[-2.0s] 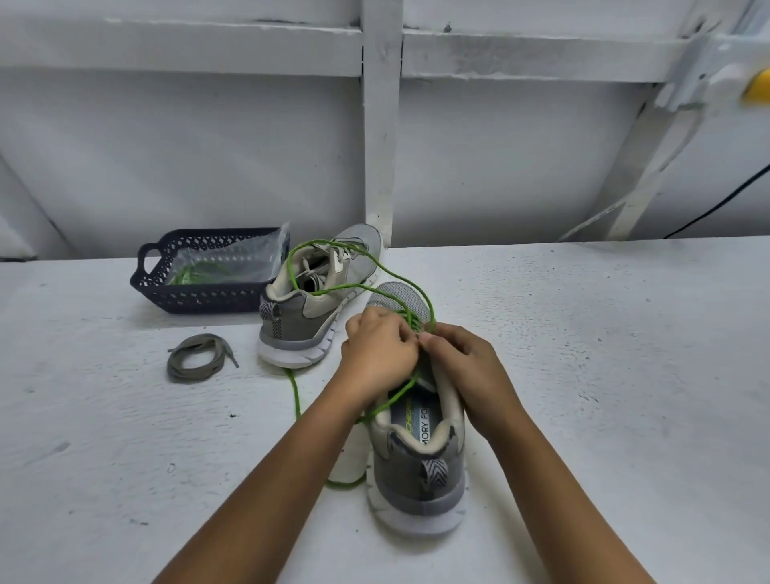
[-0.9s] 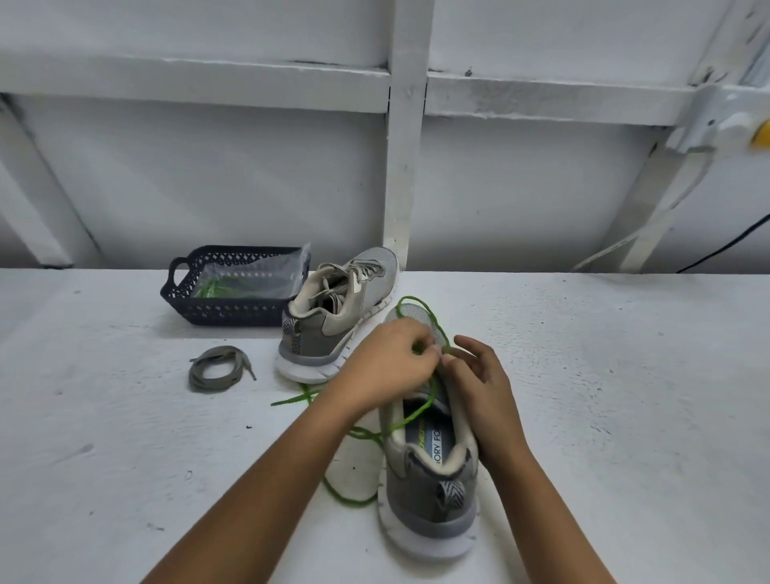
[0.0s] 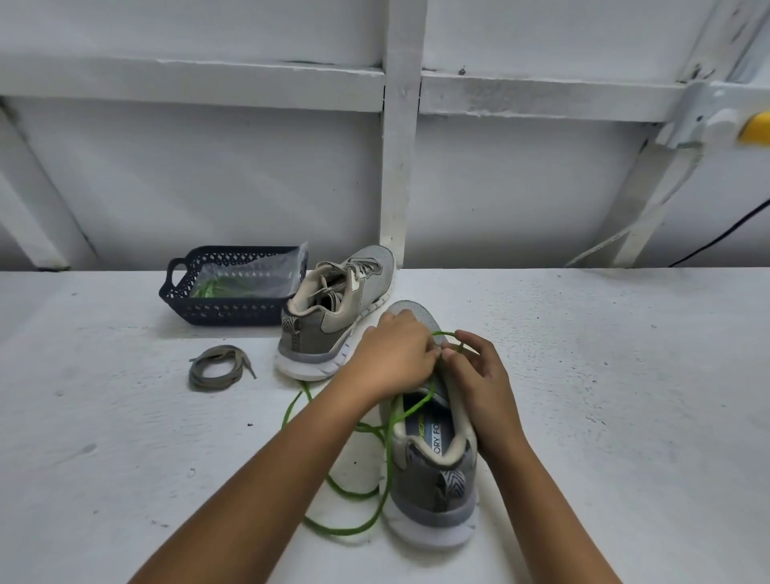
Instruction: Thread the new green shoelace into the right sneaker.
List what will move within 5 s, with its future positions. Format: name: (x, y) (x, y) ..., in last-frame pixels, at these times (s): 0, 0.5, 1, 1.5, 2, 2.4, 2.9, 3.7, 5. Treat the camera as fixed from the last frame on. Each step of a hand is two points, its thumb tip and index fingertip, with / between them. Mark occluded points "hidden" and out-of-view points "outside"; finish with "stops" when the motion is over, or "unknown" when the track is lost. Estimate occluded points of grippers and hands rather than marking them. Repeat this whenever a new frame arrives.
green shoelace: (403, 409) (393, 416) (424, 383) (413, 352) (412, 335) (414, 345) (406, 341) (405, 361) (406, 340)
left hand: (439, 344)/(428, 351) (441, 373)/(447, 383) (419, 402)/(383, 420) (399, 334)/(395, 354) (423, 239)/(445, 235) (403, 285)/(413, 313) (389, 307)/(401, 313) (382, 341)/(386, 330) (400, 343)/(399, 348)
right hand: (444, 352)/(450, 329) (446, 348)/(452, 328) (445, 349)/(451, 330) (443, 348)/(448, 330) (369, 371)/(369, 353) (468, 223)/(448, 237) (388, 279)/(388, 295) (394, 335)/(420, 365) (406, 348)/(401, 360)

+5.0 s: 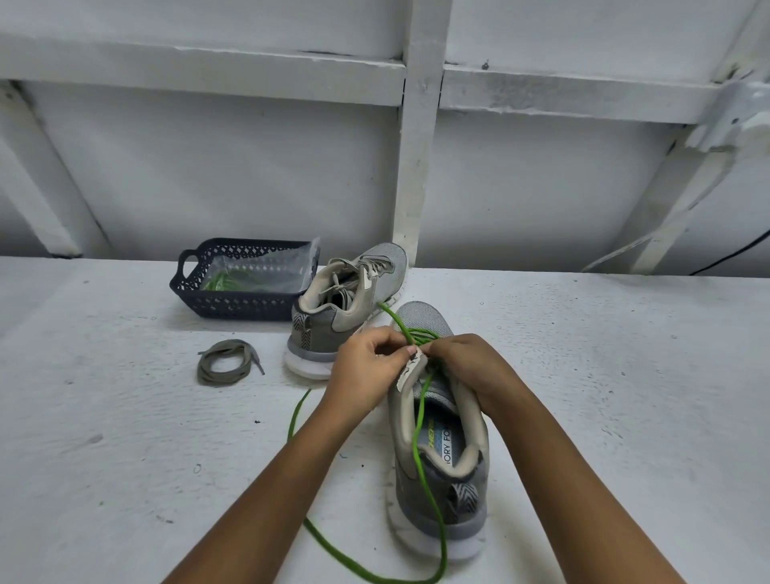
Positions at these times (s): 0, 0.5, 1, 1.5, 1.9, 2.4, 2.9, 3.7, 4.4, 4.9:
green shoelace: (419, 342) (417, 339) (434, 357) (428, 351) (426, 345) (429, 345) (418, 351) (422, 347) (416, 346) (430, 359)
left hand: (412, 345)/(411, 350) (410, 374)/(406, 340) (401, 370)/(400, 330) (399, 371)/(400, 332) (399, 372)/(403, 333) (402, 374)/(408, 334) (405, 372)/(411, 348) (408, 374)/(429, 358) (408, 374)/(424, 371) (408, 373)/(421, 362)
right hand: (418, 350)/(412, 362) (420, 353)/(417, 361) (502, 372)/(503, 381) (478, 369)/(473, 373) (456, 299)/(448, 288) (408, 278)/(390, 269) (433, 375)/(425, 390) (426, 367)/(425, 368) (422, 358)/(428, 359) (490, 353)/(497, 383)

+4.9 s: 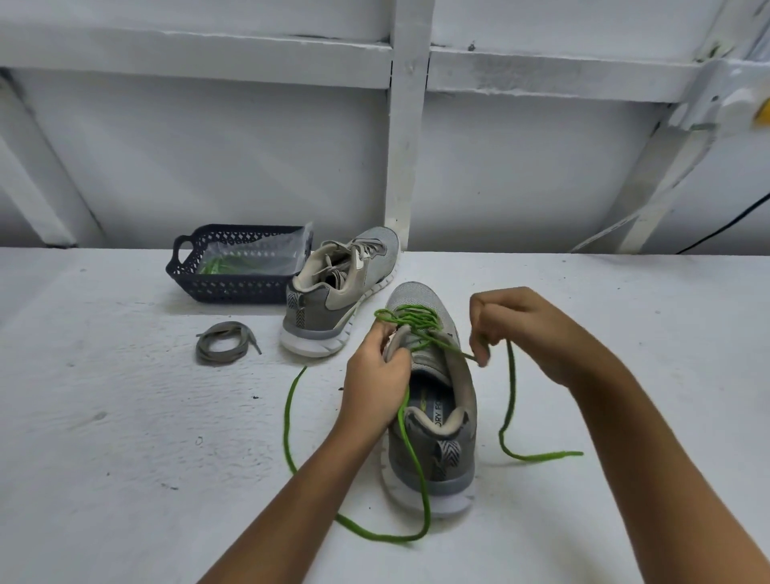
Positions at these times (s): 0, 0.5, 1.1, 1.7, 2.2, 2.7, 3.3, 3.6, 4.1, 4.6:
green shoelace: (417, 328) (406, 318) (423, 334) (426, 314) (420, 319) (422, 320) (429, 317) stops
left hand: (399, 346)/(412, 335) (399, 347)/(410, 329) (397, 342)/(382, 299) (489, 336)/(484, 358) (365, 188)/(388, 195) (380, 229)/(386, 255) (439, 329)/(446, 342) (426, 333)/(441, 347) (425, 333)/(440, 346) (424, 329)/(437, 341)
right hand: (474, 320)/(480, 347) (407, 328)/(416, 331) (454, 377)/(458, 389) (445, 229)/(435, 216) (437, 292)/(412, 307) (463, 322)/(446, 316) (465, 323)/(462, 316) (461, 327)/(459, 321) (455, 325)/(454, 321) (447, 330)/(442, 326)

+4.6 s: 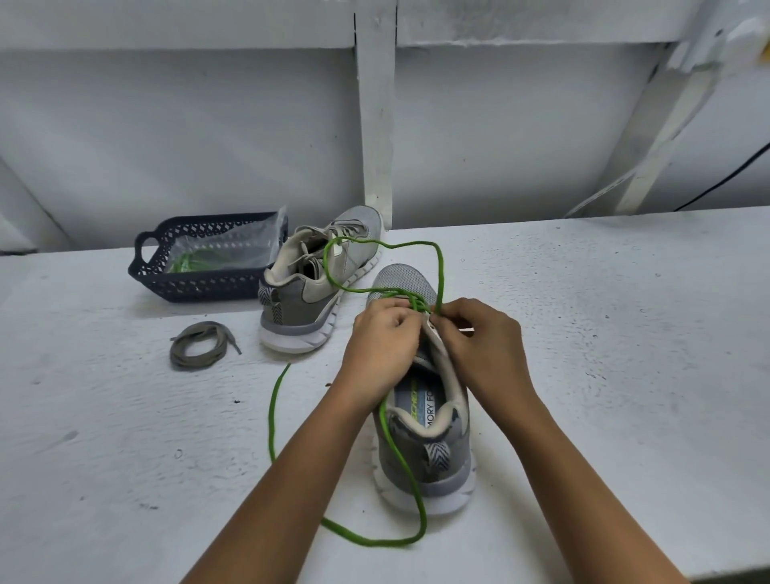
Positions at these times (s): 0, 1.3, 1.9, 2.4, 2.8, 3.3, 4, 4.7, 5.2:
green shoelace: (416, 302) (416, 308) (402, 315) (422, 311) (410, 320) (407, 323) (381, 317) (400, 310) (399, 311)
left hand: (411, 315)/(426, 326) (418, 303)/(409, 284) (288, 241)/(289, 256) (419, 314)/(408, 308) (430, 359)/(425, 365) (412, 333)/(379, 357) (395, 190)/(419, 195) (361, 299)/(383, 311) (358, 298)/(381, 297)
right hand: (435, 315)/(430, 311) (430, 314)/(431, 311) (431, 311)/(437, 304) (434, 312)/(439, 304) (436, 311)/(442, 301) (436, 311)/(444, 302) (346, 311)/(341, 324) (437, 153)/(429, 184) (383, 218)/(377, 233)

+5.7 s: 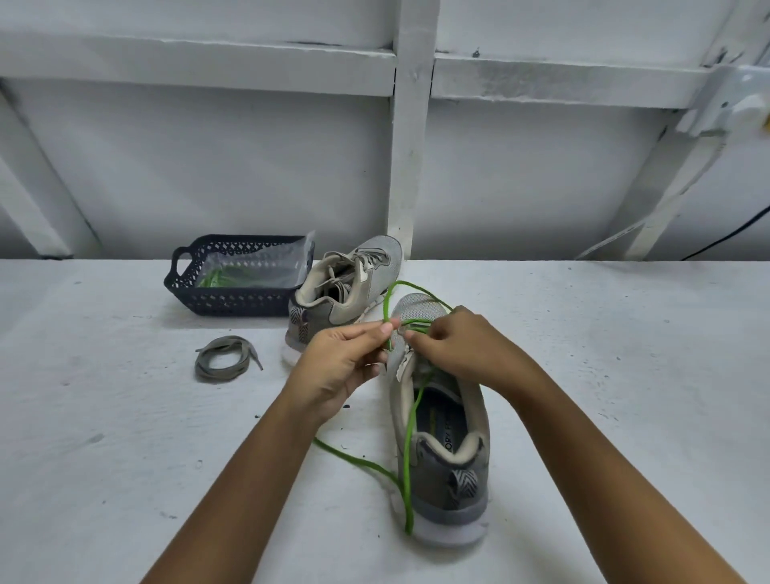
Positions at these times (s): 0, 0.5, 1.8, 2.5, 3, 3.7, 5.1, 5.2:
green shoelace: (413, 328) (421, 333) (423, 333) (434, 350) (413, 333) (417, 338) (452, 329) (455, 328)
left hand: (392, 329)/(403, 325) (403, 337)/(407, 332) (432, 353)/(422, 335) (402, 359)/(402, 326) (401, 366)/(406, 337) (404, 365)/(412, 339) (502, 367)/(487, 381) (482, 334)/(485, 370)
right hand: (402, 328)/(439, 362) (420, 347)/(418, 356) (421, 354)/(415, 364) (504, 308)/(507, 328) (416, 348)/(418, 346) (422, 345)/(424, 348) (472, 252)/(476, 252) (476, 252)/(465, 255)

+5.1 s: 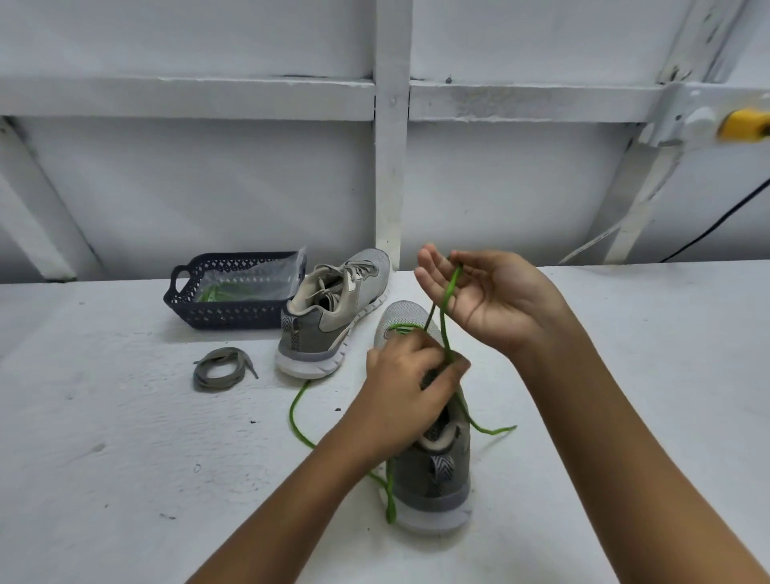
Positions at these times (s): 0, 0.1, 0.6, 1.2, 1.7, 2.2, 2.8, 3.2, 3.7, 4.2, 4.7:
green shoelace: (427, 328) (430, 327) (407, 335) (413, 335) (419, 336) (420, 337) (417, 336) (407, 345) (417, 340) (402, 346) (415, 342)
left hand: (472, 360)/(464, 375) (455, 331)/(458, 363) (351, 226)/(369, 236) (441, 341)/(429, 353) (427, 351)/(429, 348) (425, 349)/(430, 349) (420, 349)/(420, 355) (304, 292)/(317, 292) (429, 353)/(425, 342) (321, 291)/(321, 304) (433, 361)/(420, 349)
right hand: (444, 257)/(443, 256) (448, 258)/(436, 259) (421, 328)/(407, 338) (475, 330)/(463, 326) (450, 344)/(447, 337) (444, 350)/(436, 346) (431, 352)/(432, 343) (430, 353)/(427, 344) (432, 351)/(429, 350) stops

